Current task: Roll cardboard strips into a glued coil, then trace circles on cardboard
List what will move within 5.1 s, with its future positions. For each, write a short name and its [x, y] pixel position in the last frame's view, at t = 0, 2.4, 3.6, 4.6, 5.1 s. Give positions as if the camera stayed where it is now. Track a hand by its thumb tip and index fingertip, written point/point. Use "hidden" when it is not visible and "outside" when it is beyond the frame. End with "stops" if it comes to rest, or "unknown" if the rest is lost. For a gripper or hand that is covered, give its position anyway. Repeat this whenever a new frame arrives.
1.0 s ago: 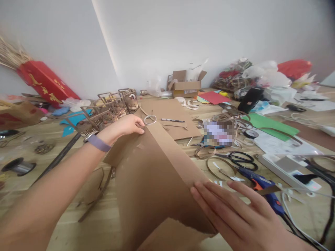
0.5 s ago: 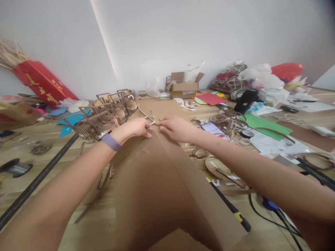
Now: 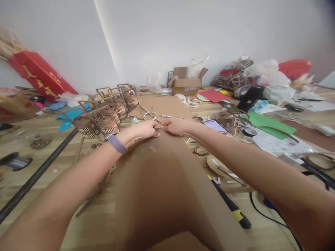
large flattened cardboard sheet: [165, 185] [177, 133] [160, 156] [161, 152] [165, 150]
right hand: [160, 128]/[162, 134] [178, 43]/[168, 47] [199, 201]/[181, 186] [195, 192]/[178, 185] [218, 202]/[222, 176]

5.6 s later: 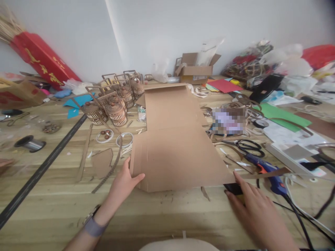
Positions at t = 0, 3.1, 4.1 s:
thin white tape roll: [125, 140] [163, 180] [162, 190]
left hand: [142, 172]/[131, 157] [156, 191]/[162, 194] [153, 209]/[151, 177]
right hand: [230, 188]/[234, 169] [225, 179]/[225, 170] [168, 200]/[165, 171]

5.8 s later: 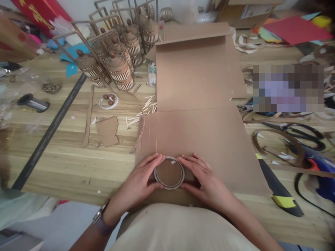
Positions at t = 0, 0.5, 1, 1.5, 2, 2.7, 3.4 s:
thin white tape roll: [169, 172] [169, 165] [169, 164] [169, 172] stops
left hand: [163, 185]/[163, 157] [163, 174]/[163, 153] [164, 174]/[165, 156] [164, 183]/[164, 161] stops
right hand: [182, 181]/[176, 159] [183, 179]/[180, 157] [197, 190]/[189, 185] [189, 188]/[183, 175] [178, 184]/[177, 157] stops

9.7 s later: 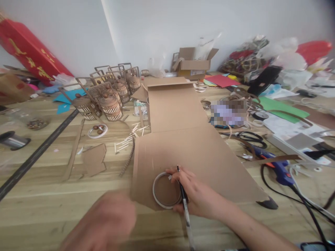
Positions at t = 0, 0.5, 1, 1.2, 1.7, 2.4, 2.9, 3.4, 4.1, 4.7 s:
thin white tape roll: [167, 190] [168, 191] [175, 194] [175, 194] [175, 194] [175, 194] [170, 199] [173, 195] stops
black and clear pen: [184, 197] [183, 200] [265, 212] [277, 225] [263, 214] [242, 211] [189, 204] stops
right hand: [176, 208]/[172, 186] [174, 211]/[169, 187] [260, 183]/[258, 180] [266, 197]/[272, 199] [259, 195]/[266, 196] [225, 189]/[223, 182] [180, 216]/[176, 192] [181, 215]/[174, 193] [182, 215]/[172, 191] [183, 217]/[171, 191]

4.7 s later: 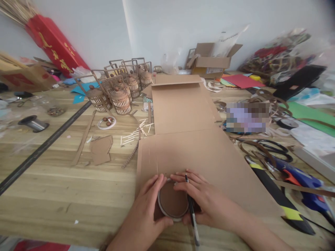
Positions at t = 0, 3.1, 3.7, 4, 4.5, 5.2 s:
thin white tape roll: [173, 199] [188, 205] [182, 200] [179, 193] [176, 189] [176, 192]
black and clear pen: [192, 210] [307, 244] [206, 232] [197, 228] stops
left hand: [159, 217]/[164, 175] [160, 206]/[167, 184] [168, 209]/[165, 177] [169, 212]/[165, 177] [169, 213]/[166, 178] [160, 201]/[165, 178]
right hand: [183, 221]/[173, 192] [284, 205]/[276, 212] [192, 208]/[194, 203] [181, 210]/[185, 202] [181, 210]/[188, 203] [180, 212]/[190, 204]

